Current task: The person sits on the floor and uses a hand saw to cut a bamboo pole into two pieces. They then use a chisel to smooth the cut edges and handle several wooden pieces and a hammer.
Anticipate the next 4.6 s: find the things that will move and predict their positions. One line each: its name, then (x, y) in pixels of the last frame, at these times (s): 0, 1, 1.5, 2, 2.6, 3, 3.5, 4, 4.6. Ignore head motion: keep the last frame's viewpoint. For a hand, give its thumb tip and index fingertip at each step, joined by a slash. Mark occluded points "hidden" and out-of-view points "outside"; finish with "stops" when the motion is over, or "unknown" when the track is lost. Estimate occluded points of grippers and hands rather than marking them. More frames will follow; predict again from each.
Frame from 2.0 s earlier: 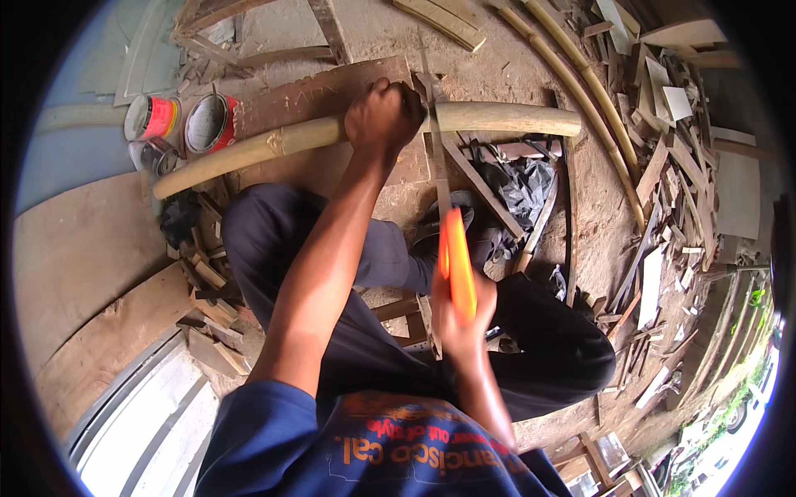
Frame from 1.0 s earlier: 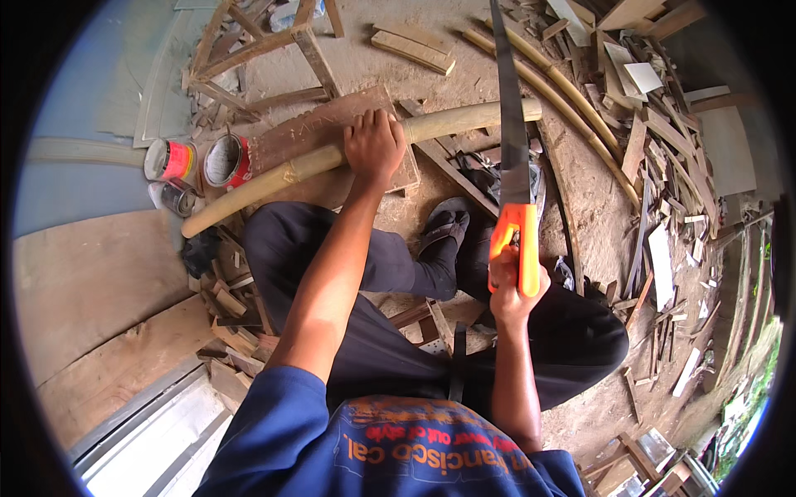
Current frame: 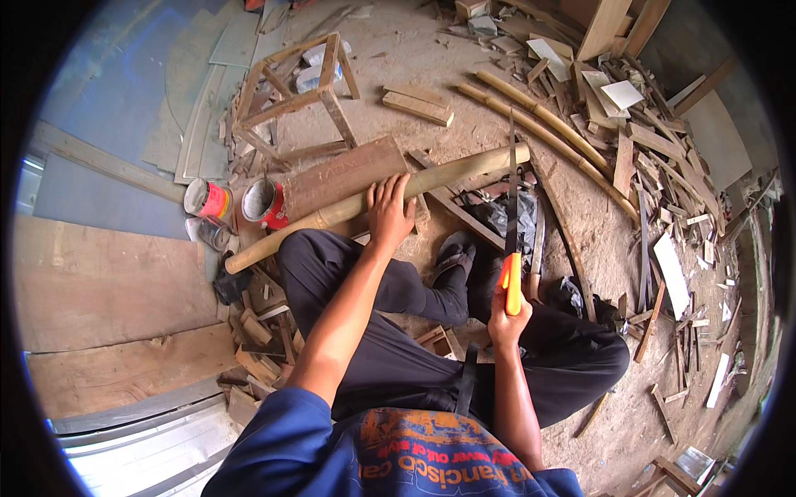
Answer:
orange-handled hand saw: (512, 230) (450, 257) (462, 261) (445, 221) (443, 213) (441, 225) (438, 211) (434, 209) (436, 195)
left hand: (414, 200)/(407, 173) (401, 172)/(396, 181) (401, 165)/(398, 177) (401, 169)/(400, 180) (401, 169)/(396, 173) (402, 175)/(399, 179) (400, 171)/(395, 176) (398, 165)/(394, 172) (397, 162)/(393, 166)
right hand: (499, 284)/(498, 292) (456, 319)/(461, 327) (477, 342)/(484, 353) (463, 288)/(463, 295) (455, 263)/(457, 275) (448, 283)/(453, 290) (449, 261)/(453, 274) (444, 261)/(450, 269) (446, 243)/(451, 256)

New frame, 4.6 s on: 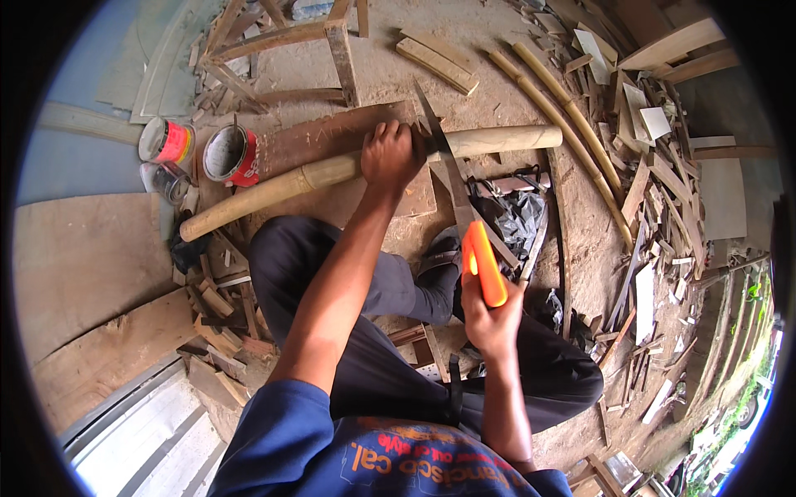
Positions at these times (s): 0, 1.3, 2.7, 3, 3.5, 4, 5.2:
thick bamboo pole: (352, 165) (336, 149) (337, 192) (342, 189) (341, 193) (338, 181) (338, 186)
orange-handled hand saw: (464, 209) (464, 248) (465, 230) (449, 259) (467, 251) (458, 256) (530, 277)
left hand: (410, 137)/(404, 139) (409, 98)/(397, 109) (399, 160)/(392, 169) (400, 152)/(393, 155) (402, 159)/(393, 162) (395, 145)/(387, 149) (407, 153)/(391, 154)
right hand: (467, 275)/(467, 288) (457, 319)/(461, 330) (481, 291)/(478, 303) (443, 308)/(446, 314) (479, 310)/(476, 319) (461, 318)/(464, 327) (494, 360)/(492, 364)

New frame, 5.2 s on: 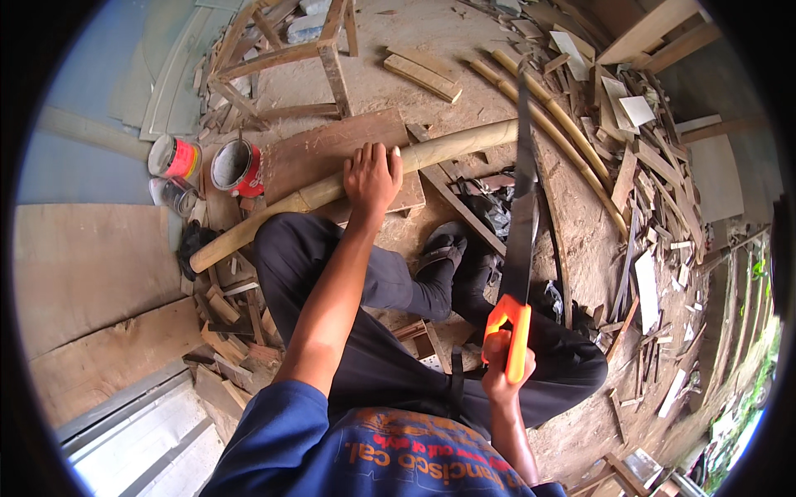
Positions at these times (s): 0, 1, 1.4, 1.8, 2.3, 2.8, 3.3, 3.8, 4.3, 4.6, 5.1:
thick bamboo pole: (336, 186) (346, 172) (347, 173) (351, 176) (350, 173) (356, 179) (353, 184) (350, 175) (348, 171) (354, 173) (353, 176)
orange-handled hand saw: (519, 255) (443, 265) (449, 267) (435, 167) (445, 264) (434, 175) (436, 201) (453, 281) (446, 237) (443, 201) (439, 183)
left hand: (397, 153)/(383, 155) (399, 146)/(394, 147) (400, 141)/(395, 151) (404, 148)/(401, 159) (403, 144)/(397, 153) (410, 151)/(404, 158) (411, 148)/(404, 154) (401, 135)/(395, 147) (402, 135)/(395, 146) (408, 136)/(399, 146) (411, 144)/(402, 150)
right hand: (490, 339)/(490, 344) (440, 335)/(444, 346) (451, 350)/(455, 358) (442, 223)/(441, 238) (442, 334)/(442, 340) (428, 229)/(429, 241) (432, 257)/(433, 270) (452, 351)/(454, 363) (452, 295)/(452, 308) (445, 269)/(445, 284) (440, 251)/(441, 262)

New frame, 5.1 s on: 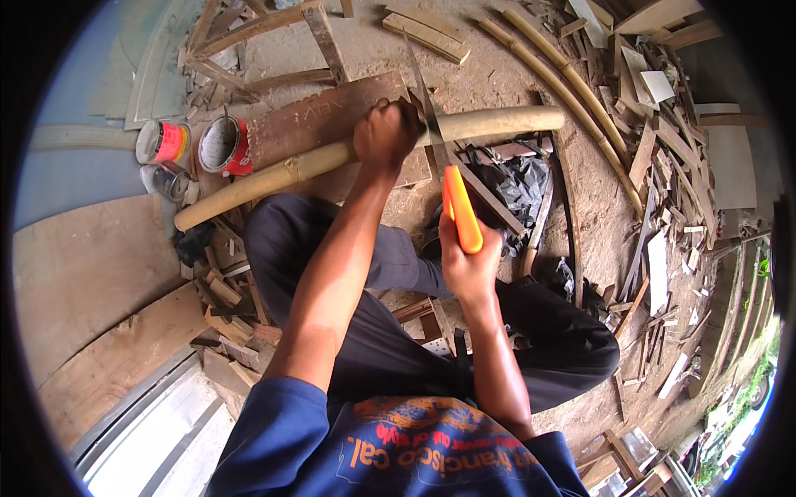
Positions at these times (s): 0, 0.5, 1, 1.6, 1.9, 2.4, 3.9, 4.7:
thick bamboo pole: (346, 152) (341, 151) (340, 148) (344, 146) (338, 150) (350, 164) (352, 182) (335, 161)
orange-handled hand saw: (443, 159) (447, 206) (453, 246) (444, 154) (446, 244) (527, 241) (513, 258) (513, 258)
left hand: (410, 113)/(400, 120) (403, 106)/(393, 117) (399, 103)/(389, 114) (403, 102)/(397, 110) (394, 96)/(386, 110) (418, 141)/(412, 132) (419, 173)/(429, 152) (413, 173)/(400, 142)
right hand: (445, 238)/(447, 249) (448, 286)/(449, 291) (456, 315)/(452, 319) (445, 231)/(446, 241) (446, 307)/(447, 312) (500, 298)/(500, 305) (510, 208)/(540, 167) (513, 180)/(533, 149)

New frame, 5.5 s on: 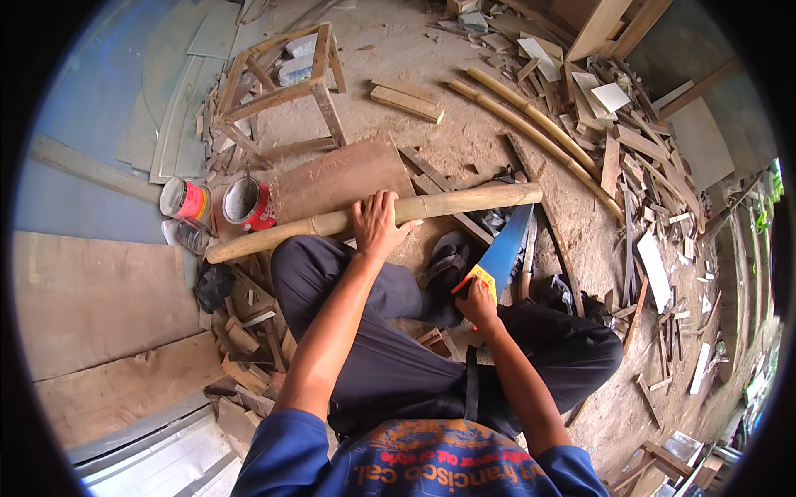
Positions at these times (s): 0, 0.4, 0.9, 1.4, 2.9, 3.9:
thick bamboo pole: (346, 220) (341, 204) (344, 191) (347, 189) (348, 193) (350, 196)
orange-handled hand saw: (500, 258) (523, 246) (474, 274) (447, 252) (448, 248) (431, 174)
left hand: (418, 219)/(394, 195) (412, 195)/(391, 182) (394, 158)/(389, 163) (401, 161)/(394, 165) stops
right hand: (455, 297)/(474, 279) (514, 281)/(521, 277) (488, 349)/(491, 355) (459, 328)/(468, 338) (458, 316)/(460, 310) (440, 225)/(445, 232)

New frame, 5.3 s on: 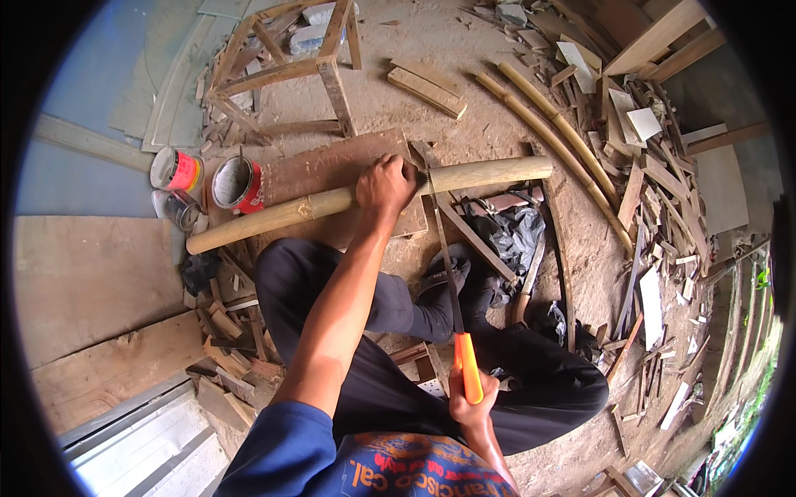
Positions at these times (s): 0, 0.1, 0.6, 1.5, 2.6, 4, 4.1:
thick bamboo pole: (348, 198) (349, 193) (346, 197) (352, 231) (361, 232) (360, 228) (358, 224)
orange-handled hand saw: (453, 292) (450, 280) (499, 288) (466, 314) (466, 274) (454, 237) (468, 300)
left hand: (409, 163)/(399, 166) (407, 161)/(398, 162) (408, 160)/(396, 162) (423, 197)/(407, 197) (420, 202)/(408, 201) (419, 197)/(409, 200) (417, 196)/(407, 198)
right hand: (454, 369)/(453, 370) (449, 359)/(450, 361) (482, 370)/(480, 377) (456, 377)/(459, 380) (472, 349)/(472, 357) (458, 315)/(458, 316) (469, 372)/(467, 374)

